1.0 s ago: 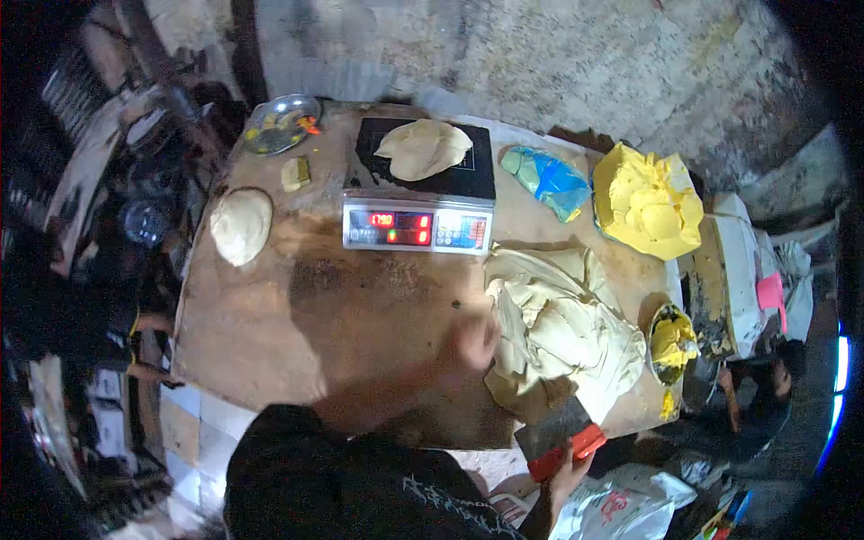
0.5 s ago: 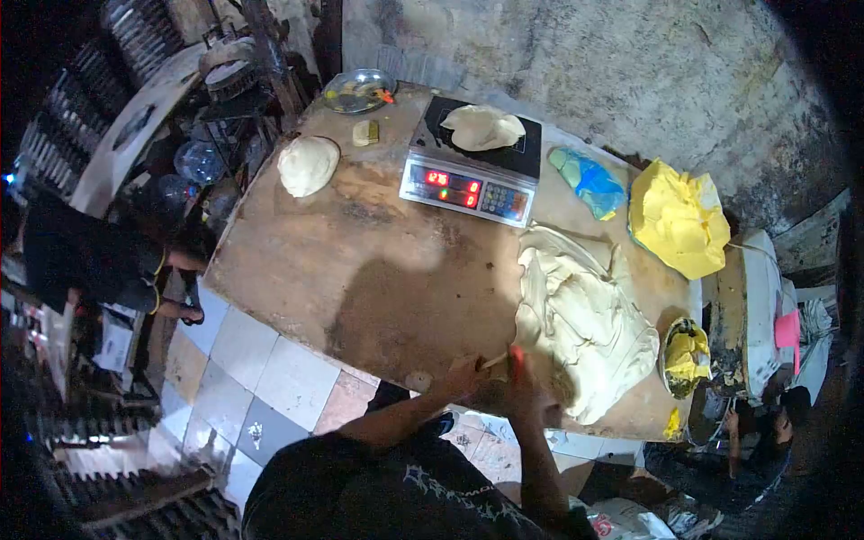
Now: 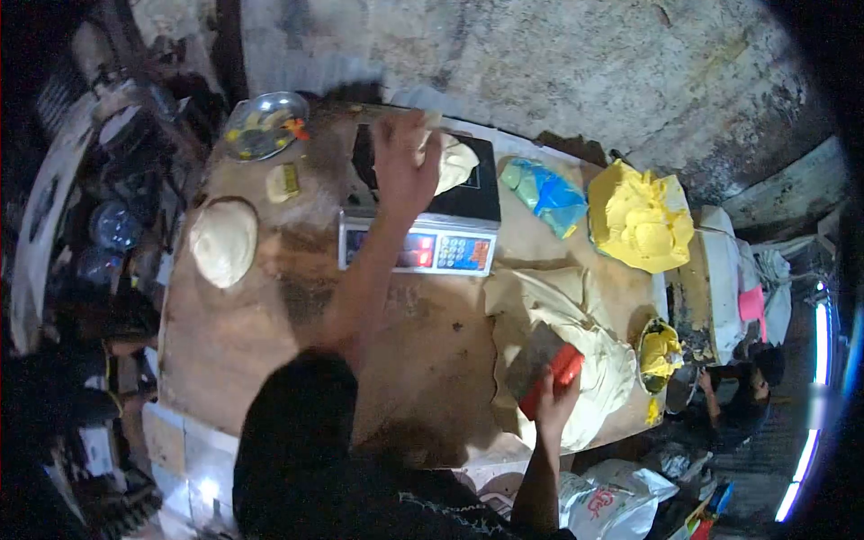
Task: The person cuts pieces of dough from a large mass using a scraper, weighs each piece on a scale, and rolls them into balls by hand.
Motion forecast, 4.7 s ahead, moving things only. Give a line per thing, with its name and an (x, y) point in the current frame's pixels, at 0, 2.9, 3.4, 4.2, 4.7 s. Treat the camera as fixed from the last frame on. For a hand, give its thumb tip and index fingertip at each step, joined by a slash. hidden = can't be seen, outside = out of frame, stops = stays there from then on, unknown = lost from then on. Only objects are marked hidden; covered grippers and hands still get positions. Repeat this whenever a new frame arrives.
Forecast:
dough scraper with red handle: (544, 370) (525, 372) (557, 401) (523, 433) (557, 376)
left hand: (430, 146)/(421, 129) (401, 345)/(395, 333) (521, 253)/(515, 212) (493, 437)/(495, 425) (441, 142)/(432, 143)
right hand: (547, 366)/(563, 353) (524, 377)/(535, 360) (561, 400)/(576, 388) (518, 435)/(532, 422) (566, 375)/(581, 365)

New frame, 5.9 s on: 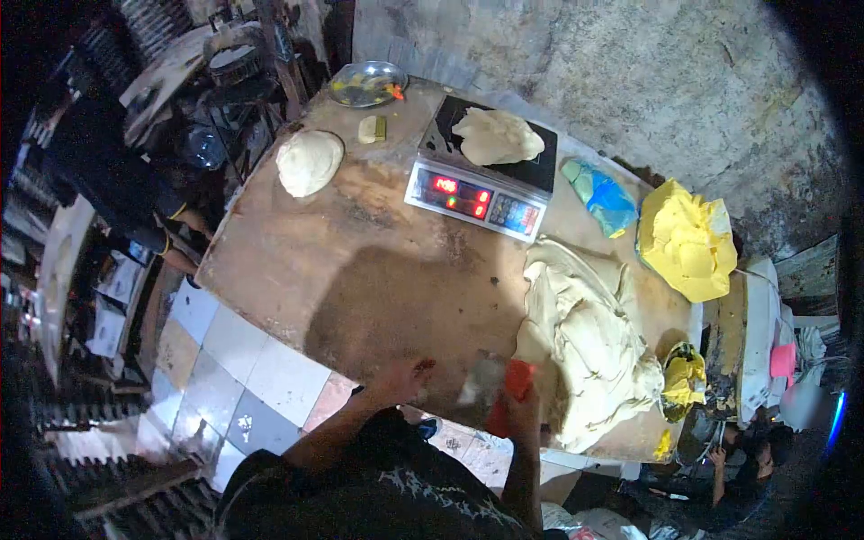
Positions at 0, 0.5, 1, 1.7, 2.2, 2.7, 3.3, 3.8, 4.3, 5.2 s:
dough scraper with red handle: (499, 386) (460, 326) (534, 314) (562, 241) (564, 292) (585, 431) (511, 355) (519, 264) (575, 396) (539, 309)
left hand: (432, 368)/(429, 362) (424, 184)/(425, 182) (510, 277)/(509, 271) (487, 265)/(486, 260) (520, 144)/(513, 126) (533, 382)/(538, 365) (480, 354)/(478, 351) (491, 136)/(487, 129) (509, 362)/(511, 351) (512, 131)/(503, 119)
right hand: (508, 382)/(516, 376) (469, 321)/(475, 313) (549, 323)/(557, 327) (562, 248)/(577, 242) (569, 307)/(586, 304) (592, 434)/(617, 432) (505, 354)/(521, 344) (522, 266)/(535, 267) (584, 395)/(593, 395) (547, 307)/(561, 292)

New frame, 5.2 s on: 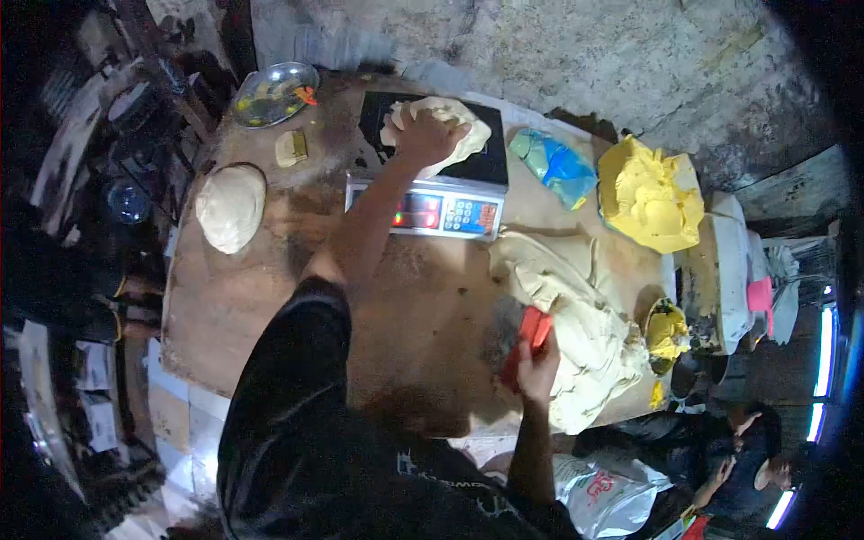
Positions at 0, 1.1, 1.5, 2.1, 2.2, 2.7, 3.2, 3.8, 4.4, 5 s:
dough scraper with red handle: (522, 342) (450, 348) (450, 348) (516, 331) (488, 293) (521, 298) (465, 370) (542, 336) (531, 296) (473, 360)
left hand: (455, 130)/(442, 116) (350, 262)/(358, 260) (377, 236)/(380, 235) (478, 300)/(473, 298) (468, 298)/(463, 297) (436, 165)/(415, 134) (375, 388)/(366, 374) (502, 258)/(503, 247) (409, 174)/(399, 161) (350, 371)/(346, 358)
right hand: (529, 335)/(541, 316) (413, 193)/(430, 129) (427, 253)/(459, 226) (511, 329)/(523, 318) (497, 306)/(503, 295) (517, 303)/(527, 299) (467, 382)/(475, 377) (538, 339)/(549, 335) (519, 297)/(529, 291) (472, 368)/(478, 361)

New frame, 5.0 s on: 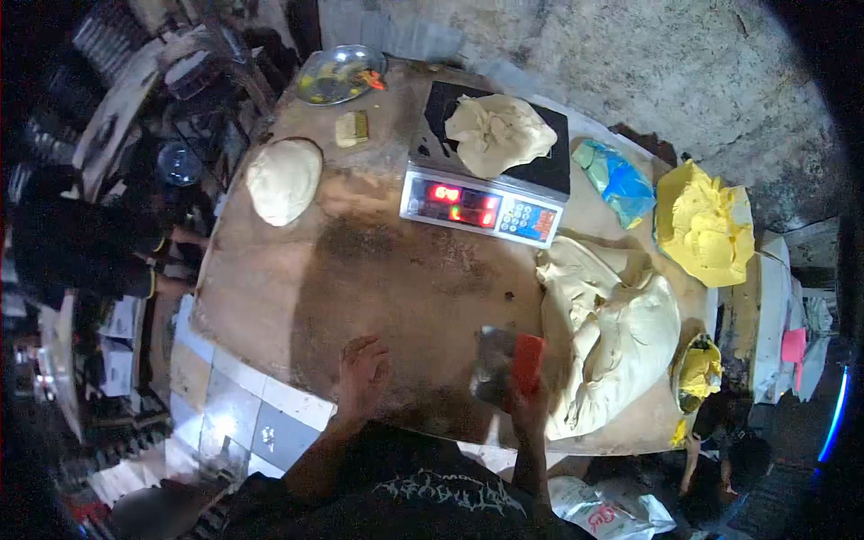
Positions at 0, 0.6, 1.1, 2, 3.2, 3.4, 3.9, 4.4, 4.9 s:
dough scraper with red handle: (509, 369) (536, 358) (520, 271) (470, 361) (470, 361) (473, 357) (461, 381) (627, 473) (551, 281)
lumpy dough portion: (499, 134) (499, 134) (499, 134) (490, 130) (343, 265) (185, 348) (260, 289) stops
left hand: (384, 360)/(383, 346) (494, 274)/(493, 262) (495, 276)/(494, 277) (391, 204)/(387, 193) (302, 340)/(323, 295) (187, 376)/(161, 339) (280, 201)/(282, 199) (629, 261)/(614, 239) (547, 366)/(533, 356)
right hand: (508, 376)/(515, 370) (531, 353)/(539, 351) (518, 277)/(528, 273) (475, 167)/(464, 108) (520, 386)/(593, 333) (485, 362)/(514, 335) (465, 376)/(481, 365) (640, 476)/(659, 472) (556, 289)/(563, 282)

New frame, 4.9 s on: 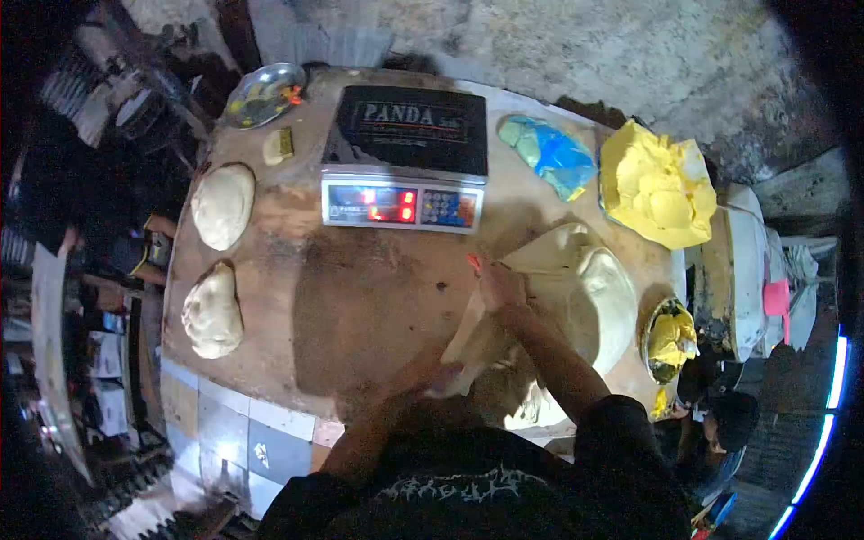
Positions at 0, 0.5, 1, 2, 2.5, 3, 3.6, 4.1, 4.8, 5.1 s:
dough scraper with red handle: (475, 266) (497, 285) (543, 409) (309, 261) (611, 384) (556, 470) (516, 420) (392, 301) (329, 113) (582, 408)
smooth dough portion: hidden (375, 358) (401, 321) (293, 291) (421, 106) (408, 131) stops
left hand: (468, 355)/(461, 345) (288, 401)/(292, 390) (475, 347)/(482, 320) (271, 266)/(283, 253) (418, 117)/(437, 97) (388, 208)/(380, 195) (472, 359)/(475, 342) (348, 168)/(339, 153) (264, 263)/(268, 252) (514, 347)/(521, 324)
right hand: (484, 274)/(491, 265) (497, 290)/(511, 277) (562, 395)/(595, 374) (290, 265)/(295, 248) (624, 408)/(660, 418) (568, 477)/(590, 471) (529, 420)/(554, 403) (417, 293)/(436, 283) (357, 100)/(382, 84) (597, 420)/(621, 415)

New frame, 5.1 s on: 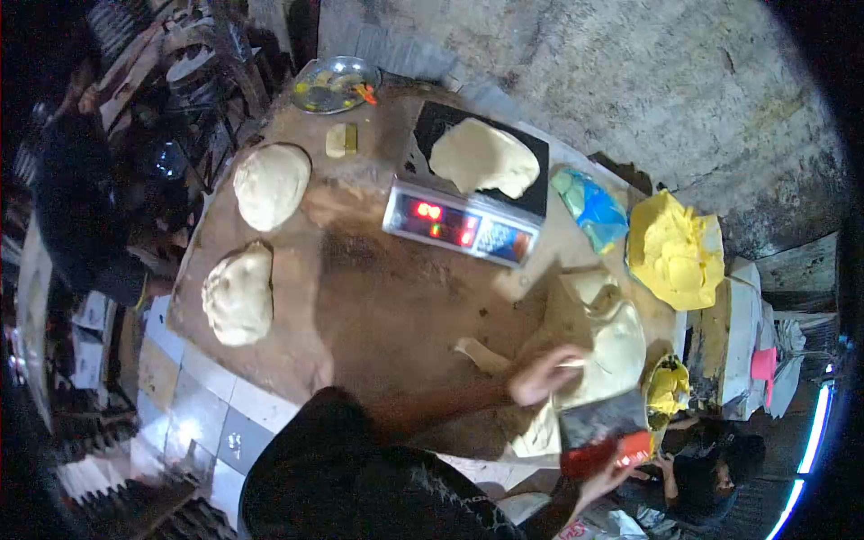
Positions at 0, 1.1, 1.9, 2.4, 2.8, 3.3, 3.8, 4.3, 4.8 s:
dough scraper with red handle: (606, 435) (446, 329) (554, 315) (514, 311) (548, 357) (521, 303) (528, 400) (561, 443) (457, 355)
left hand: (570, 373)/(579, 354) (425, 324)/(424, 322) (478, 306)/(484, 296) (453, 306)/(455, 303) (480, 310)/(491, 310) (467, 244)/(471, 241) (432, 326)/(435, 308) (477, 446)/(489, 432) (410, 203)/(410, 195)
right hand: (617, 446)/(632, 445) (446, 325)/(460, 312) (569, 308)/(592, 300) (519, 303)/(540, 294) (559, 352)/(582, 344) (532, 292)/(559, 284) (546, 398)/(563, 389) (569, 449)/(574, 441) (474, 334)/(484, 328)

